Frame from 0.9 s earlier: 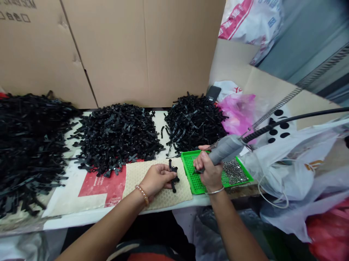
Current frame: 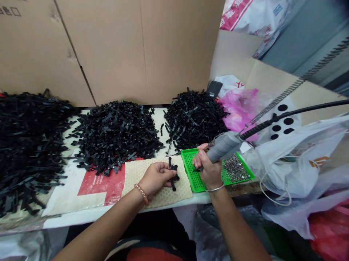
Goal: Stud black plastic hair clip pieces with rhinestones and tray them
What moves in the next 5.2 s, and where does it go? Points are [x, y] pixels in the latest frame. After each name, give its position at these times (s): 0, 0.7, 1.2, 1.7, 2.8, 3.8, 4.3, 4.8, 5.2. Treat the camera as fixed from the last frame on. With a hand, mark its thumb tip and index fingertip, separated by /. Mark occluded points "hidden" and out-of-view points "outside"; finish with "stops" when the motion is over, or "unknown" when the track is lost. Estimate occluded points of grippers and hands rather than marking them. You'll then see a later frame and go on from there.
grey electric screwdriver: [221, 147] [227, 147] [224, 150] [225, 150] [220, 153] [232, 139] [246, 159] [244, 164] [243, 163]
right hand: [199, 151]/[199, 150] [197, 150]/[195, 145] [193, 154]/[192, 149] [195, 153]/[193, 148] [191, 156]/[189, 151] [211, 140]/[211, 135] [217, 159]/[215, 154] [215, 165]/[214, 161] [215, 165]/[214, 160]

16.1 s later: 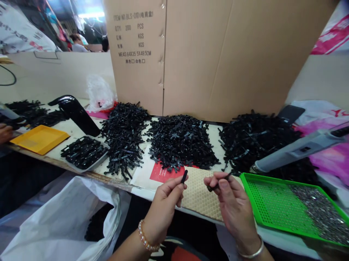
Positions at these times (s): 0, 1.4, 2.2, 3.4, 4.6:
black plastic hair clip piece: [184, 178] [169, 181] [175, 179] [195, 209] [193, 201]
black plastic clip cross piece: hidden hidden [186, 165] [199, 190] [194, 182]
left hand: [186, 184]/[188, 178] [167, 169]/[171, 176] [175, 171]/[177, 182] [202, 203]/[202, 217] [196, 191]/[197, 199]
right hand: [220, 181]/[214, 173] [189, 162]/[186, 161] [189, 158]/[188, 158] [202, 190]/[198, 182] [195, 186]/[195, 177]

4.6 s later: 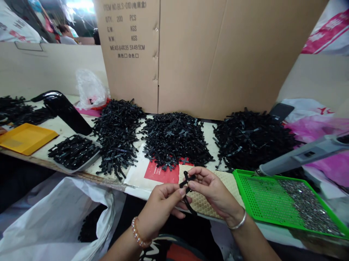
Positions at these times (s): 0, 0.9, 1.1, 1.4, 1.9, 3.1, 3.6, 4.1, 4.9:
grey electric screwdriver: [301, 155] [301, 155] [301, 155] [301, 155] [301, 155] [306, 153] [296, 153] [293, 153] [333, 154]
black plastic hair clip piece: [187, 199] [186, 199] [184, 198] [178, 190] [176, 180] [232, 189] stops
black plastic clip cross piece: [188, 180] [186, 179] [184, 178] [180, 178] [182, 182] hidden hidden hidden hidden
left hand: [190, 189]/[191, 197] [187, 191]/[190, 197] [187, 190]/[190, 196] [180, 183]/[172, 173] [185, 186]/[185, 187] [245, 190]/[231, 190] stops
right hand: [189, 184]/[189, 175] [189, 183]/[188, 173] [188, 182]/[187, 172] [184, 185]/[183, 178] [187, 192]/[184, 186] [272, 153]/[269, 150] [264, 154]/[262, 151] [262, 154]/[260, 152] [284, 153]/[283, 147]

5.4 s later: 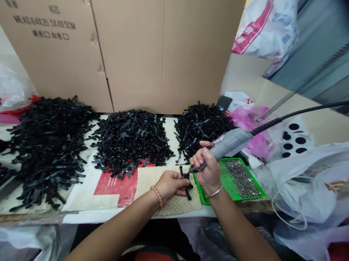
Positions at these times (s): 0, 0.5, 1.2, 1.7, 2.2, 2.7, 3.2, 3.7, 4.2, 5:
grey electric screwdriver: [226, 146] [225, 145] [227, 147] [222, 149] [212, 146] [234, 143] [229, 141] [228, 141] [227, 142] [236, 160]
right hand: [203, 149]/[201, 145] [202, 149]/[201, 146] [202, 151]/[201, 147] [197, 153]/[197, 148] [190, 156]/[188, 152] [215, 145]/[216, 142] [210, 144]/[210, 141] [209, 144]/[209, 141] [208, 145]/[209, 141] [208, 162]/[206, 156]

